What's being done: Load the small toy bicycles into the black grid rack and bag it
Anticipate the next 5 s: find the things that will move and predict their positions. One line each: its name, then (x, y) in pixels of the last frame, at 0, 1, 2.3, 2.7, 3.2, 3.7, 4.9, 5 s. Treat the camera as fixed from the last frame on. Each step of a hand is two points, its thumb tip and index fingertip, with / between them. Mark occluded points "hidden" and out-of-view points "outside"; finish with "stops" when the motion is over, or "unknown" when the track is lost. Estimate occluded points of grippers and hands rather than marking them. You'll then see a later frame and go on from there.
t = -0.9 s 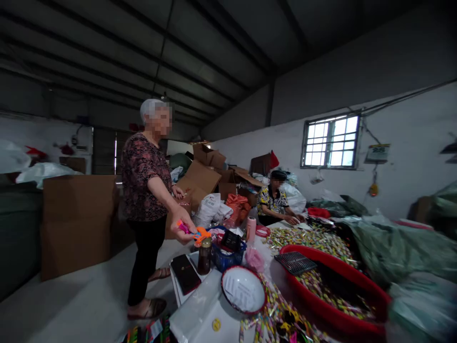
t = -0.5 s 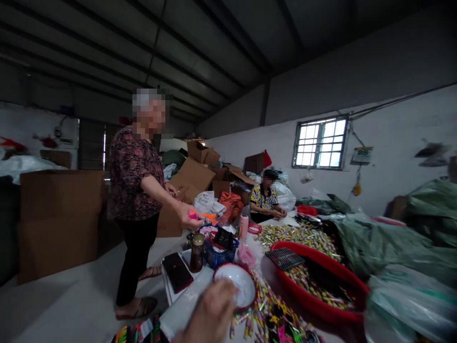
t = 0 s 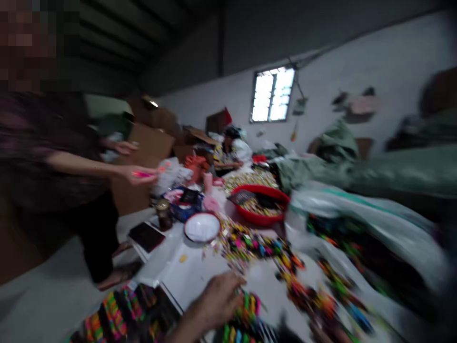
black grid rack: (251, 332) outside (263, 340) (267, 337) (261, 335) (262, 338) outside outside
pink toy bicycle: hidden (318, 300) (322, 309) outside hidden hidden hidden hidden
left hand: (234, 298)/(242, 287) (265, 321)/(271, 315) (259, 307)/(261, 306) (252, 315)/(260, 309) outside outside (266, 321)/(269, 324) (265, 325)/(269, 327)
right hand: (288, 301)/(287, 292) (266, 338)/(256, 315) (312, 316)/(311, 314) outside outside unknown

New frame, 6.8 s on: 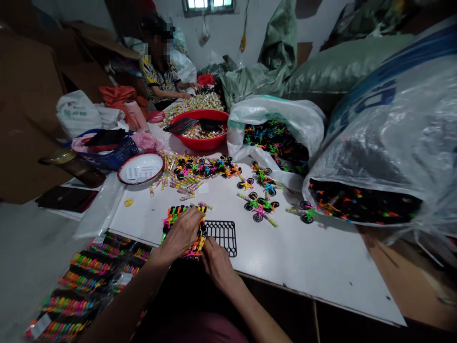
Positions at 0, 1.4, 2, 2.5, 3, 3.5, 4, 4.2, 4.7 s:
pink toy bicycle: (260, 211) hidden (219, 218) (208, 212) hidden hidden hidden hidden hidden
green toy bicycle: (266, 205) (266, 205) (266, 205) (266, 205) (266, 205) (250, 210) (228, 222) (224, 229) (205, 229)
left hand: (195, 221)/(206, 219) (204, 220)/(209, 220) (204, 220)/(209, 221) (208, 221)/(211, 221) (210, 224)/(212, 226) (207, 222)/(211, 222) (198, 229)/(207, 221) (203, 246)/(211, 241) (203, 246)/(210, 244)

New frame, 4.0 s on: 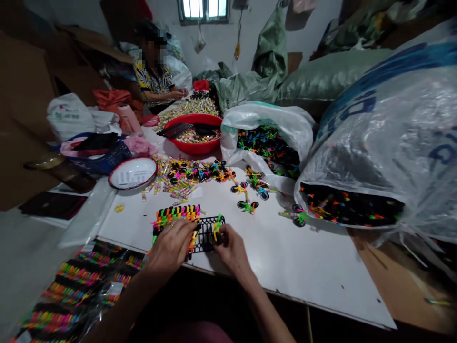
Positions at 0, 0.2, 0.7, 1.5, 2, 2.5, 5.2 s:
green toy bicycle: (218, 229) (213, 236) (193, 236) hidden hidden hidden hidden
green toy bicycle: (248, 206) (248, 206) (248, 206) (245, 215) (253, 228) (214, 222) hidden
left hand: (190, 235)/(200, 227) (195, 253)/(203, 247) (195, 253)/(203, 251) (200, 225)/(203, 227) (198, 227)/(201, 226) (198, 224)/(205, 225) unknown
right hand: (216, 239)/(216, 236) (204, 247)/(202, 245) (203, 253)/(198, 252) (249, 230)/(243, 228) (253, 242)/(250, 236) (217, 232)/(215, 230) (224, 187)/(220, 188)

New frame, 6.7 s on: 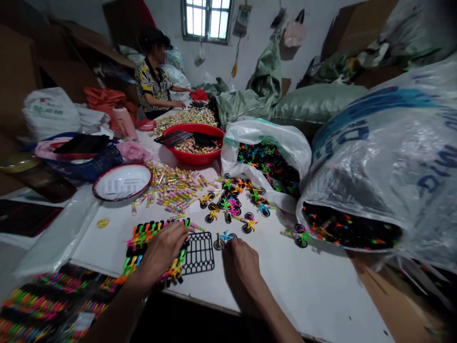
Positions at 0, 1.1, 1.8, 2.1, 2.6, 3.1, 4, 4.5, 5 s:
blue toy bicycle: hidden (283, 231) (283, 231) (283, 231) (276, 226) (254, 221) (191, 252) (196, 259) hidden
yellow toy bicycle: (249, 224) (249, 224) (249, 224) (249, 224) (249, 224) (249, 224) (249, 224) (246, 211) (246, 237)
left hand: (188, 231)/(190, 234) (168, 262)/(174, 256) (171, 269)/(173, 265) (179, 270)/(185, 262) (179, 268)/(187, 262) (178, 264)/(189, 265) (190, 265)/(194, 266) (181, 268)/(185, 261) (171, 287)/(172, 266)
right hand: (229, 247)/(231, 247) (200, 264)/(201, 257) (176, 285)/(178, 281) (239, 255)/(233, 245) (284, 228)/(282, 231) (251, 233)/(255, 231) (193, 265)/(187, 266) (244, 217)/(243, 217) (247, 251)/(251, 252)

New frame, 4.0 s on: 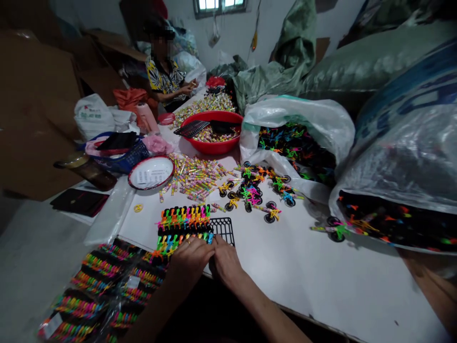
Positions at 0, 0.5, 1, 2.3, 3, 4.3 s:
black grid rack: (199, 236) (201, 240) (200, 244) (201, 236) (203, 245) (209, 241)
yellow toy bicycle: (272, 212) (266, 200) (266, 226) hidden hidden hidden
pink toy bicycle: hidden hidden hidden (235, 226) (220, 219) hidden
left hand: (210, 249)/(213, 250) (202, 251)/(204, 246) (194, 267)/(194, 249) (213, 219)/(217, 218) (221, 233)/(224, 226) (224, 230)/(226, 230)
right hand: (214, 249)/(208, 250) (264, 206)/(263, 207) (267, 240)/(272, 241) (227, 236)/(228, 236) (221, 233)/(218, 232) (279, 232)/(272, 224)

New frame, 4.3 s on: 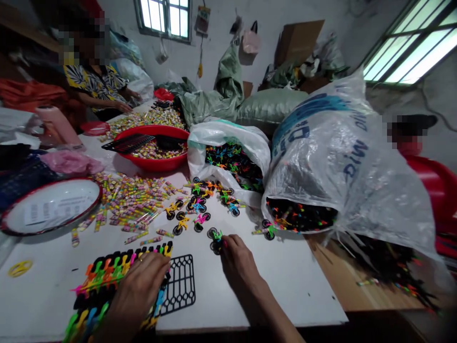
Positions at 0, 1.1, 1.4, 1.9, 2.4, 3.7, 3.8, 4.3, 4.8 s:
black grid rack: (146, 289) (140, 290) (135, 297) (133, 294) hidden (134, 290) (132, 286) (137, 286) (131, 291)
blue toy bicycle: hidden (188, 265) (170, 285) (159, 294) stops
yellow toy bicycle: hidden hidden hidden hidden hidden (226, 202) (220, 193) (221, 213) (235, 213)
left hand: (167, 267)/(171, 264) (160, 254)/(162, 255) (150, 296)/(160, 283) (151, 320)/(163, 306) unknown
right hand: (227, 248)/(220, 241) (179, 275)/(183, 275) (170, 292)/(168, 297) (176, 291)/(170, 291) (224, 210)/(223, 208) (197, 229)/(192, 226) (216, 204)/(213, 199) (217, 215)/(220, 211) (205, 227)/(201, 225)

